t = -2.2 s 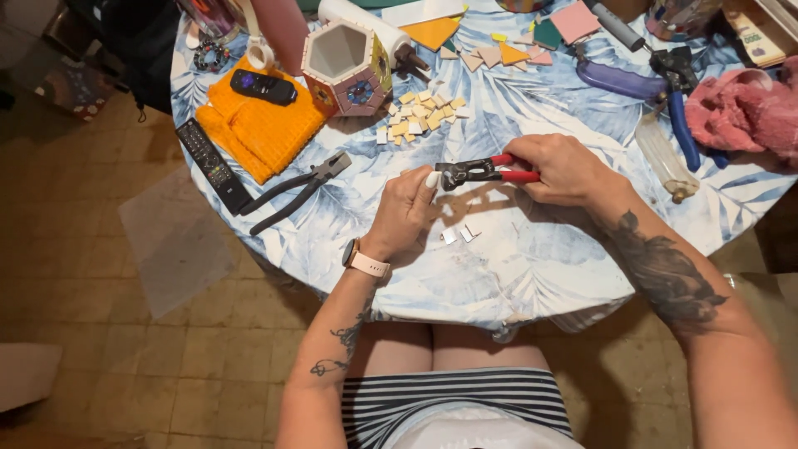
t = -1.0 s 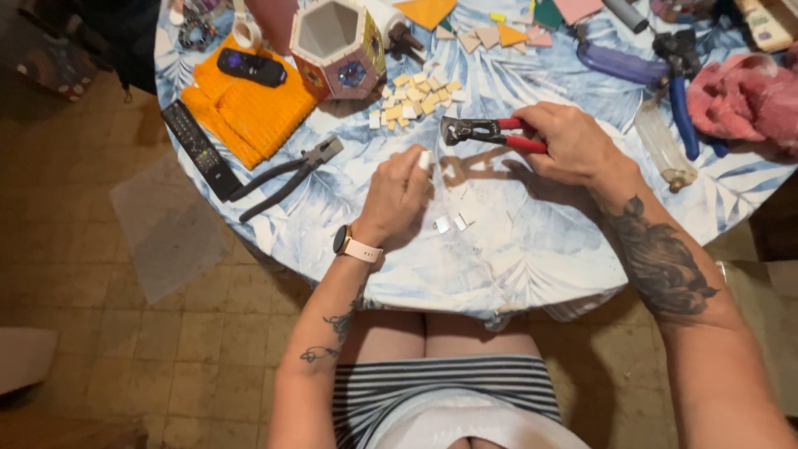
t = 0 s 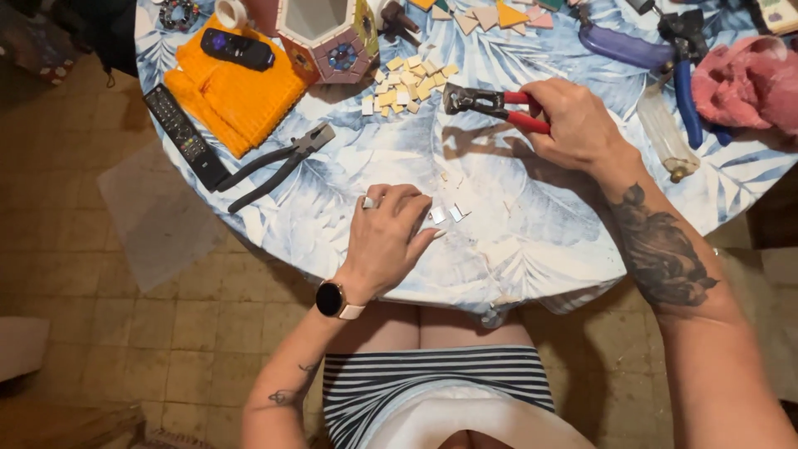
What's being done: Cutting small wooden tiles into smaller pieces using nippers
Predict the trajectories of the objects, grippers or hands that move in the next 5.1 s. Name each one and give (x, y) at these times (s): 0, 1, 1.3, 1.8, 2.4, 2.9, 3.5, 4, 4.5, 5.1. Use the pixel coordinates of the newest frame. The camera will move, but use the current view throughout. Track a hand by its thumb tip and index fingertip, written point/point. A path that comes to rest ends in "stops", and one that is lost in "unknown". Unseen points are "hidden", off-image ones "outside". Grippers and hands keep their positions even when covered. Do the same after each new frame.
red-handled tile nippers: (491, 104) (486, 116) (481, 123) (480, 123) (480, 125) (478, 132) (478, 134) (480, 135) (481, 135) (499, 93)
small white tile: (438, 216) (416, 113) (417, 110) (427, 118) (428, 120) (425, 132) (426, 135) (424, 141) (425, 138) hidden
left hand: (435, 230)/(427, 202) (410, 120)/(394, 101) (413, 119)/(398, 97) (420, 122)/(404, 101) (425, 128)/(409, 113) (420, 130)/(422, 148) (422, 134)/(424, 154) (422, 137)/(421, 155) (419, 136)/(422, 156) (409, 100)/(401, 107)
right hand: (522, 124)/(521, 100) (515, 134)/(513, 106) (510, 143)/(504, 114) (514, 144)/(508, 110) (513, 143)/(508, 112) (513, 149)/(503, 117) (516, 150)/(509, 121) (513, 151)/(511, 126) (510, 144)/(512, 124) (525, 119)/(529, 94)

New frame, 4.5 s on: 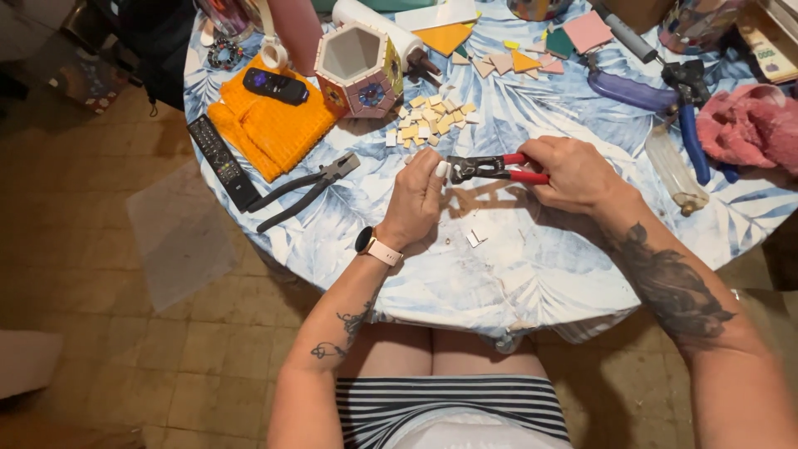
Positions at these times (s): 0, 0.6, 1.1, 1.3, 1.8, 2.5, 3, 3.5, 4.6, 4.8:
red-handled tile nippers: (495, 168) (513, 132) (510, 131) (508, 134) (508, 135) (507, 134) (502, 138) (490, 155) (489, 162) (489, 163)
small white tile: (473, 238) (473, 238) (472, 241) (471, 237) (470, 227) (427, 153) (431, 150) (439, 154) (442, 158) (437, 163)
left hand: (440, 164)/(442, 183) (431, 134)/(423, 140) (472, 242)/(468, 228) (481, 253)/(463, 219) (471, 228)/(465, 208) (429, 161)/(423, 143) (425, 156)/(424, 143) (430, 157)/(427, 143) (437, 160)/(437, 153) (426, 149)/(435, 148)
right hand: (522, 177)/(524, 159) (536, 155)/(540, 133) (541, 157)/(539, 129) (531, 158)/(538, 135) (531, 155)/(536, 132) (528, 154)/(535, 132) (523, 157)/(531, 132) (519, 175)/(518, 145) (516, 180)/(513, 153) (515, 179)/(515, 155)

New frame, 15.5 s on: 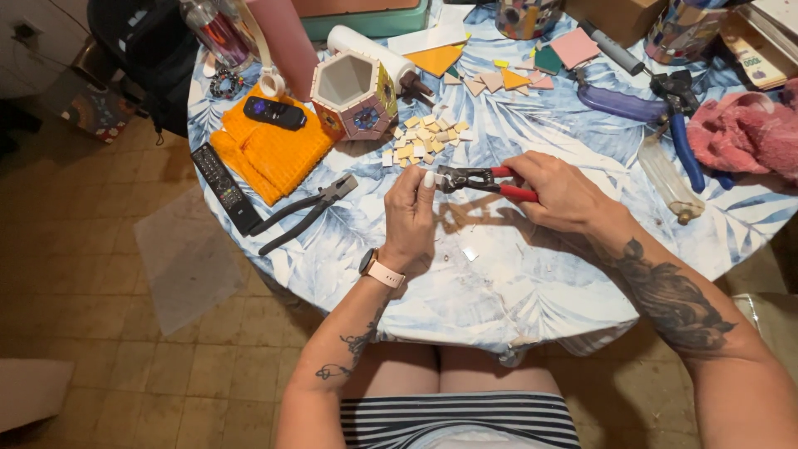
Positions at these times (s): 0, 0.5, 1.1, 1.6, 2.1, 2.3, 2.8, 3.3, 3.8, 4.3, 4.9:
red-handled tile nippers: (483, 180) (487, 181) (486, 183) (482, 180) (492, 185) (489, 186) (490, 186) (491, 186) (492, 187) (518, 158) (514, 159)
left hand: (430, 175)/(437, 189) (429, 180)/(437, 195) (429, 180)/(435, 196) (430, 177)/(436, 192) (447, 193)/(441, 204) (440, 189)/(439, 204) (438, 186)/(441, 204) (436, 186)/(438, 206) (439, 188)/(439, 205) (429, 170)/(423, 180) (455, 246)/(452, 232)
right hand: (512, 198)/(503, 170) (509, 200)/(510, 173) (510, 192)/(505, 175) (506, 197)/(497, 169) (523, 198)/(515, 172) (523, 202)/(511, 174) (523, 205)/(510, 175) (518, 201)/(511, 179) (524, 202)/(508, 173) (535, 191)/(518, 157) (525, 191)/(517, 162)

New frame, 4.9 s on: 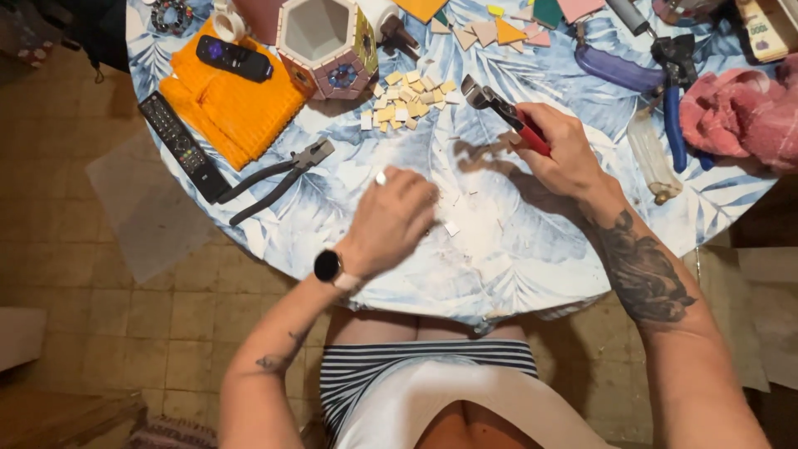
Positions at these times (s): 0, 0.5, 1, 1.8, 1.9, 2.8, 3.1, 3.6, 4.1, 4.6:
red-handled tile nippers: (506, 111) (496, 113) (474, 149) (470, 128) (468, 123) (474, 123) (471, 125) (472, 128) stops
small white tile: (451, 228) (445, 212) (441, 163) (442, 146) (444, 141) (396, 121) (391, 124) (405, 132) (407, 137) (404, 139)
left hand: (438, 210)/(435, 194) (445, 214)/(445, 198) (441, 185)/(435, 158) (447, 149)/(449, 143) (446, 144)/(454, 159) (401, 128)/(405, 141) (397, 115)/(408, 144) (406, 124)/(409, 148) stops
right hand: (516, 148)/(510, 115) (506, 153)/(493, 124) (459, 188)/(463, 157) (450, 153)/(458, 119) (452, 151)/(461, 117) (511, 145)/(498, 124) (514, 148)/(493, 115) (506, 147)/(493, 114) (507, 146)/(499, 118) (501, 135)/(501, 118)

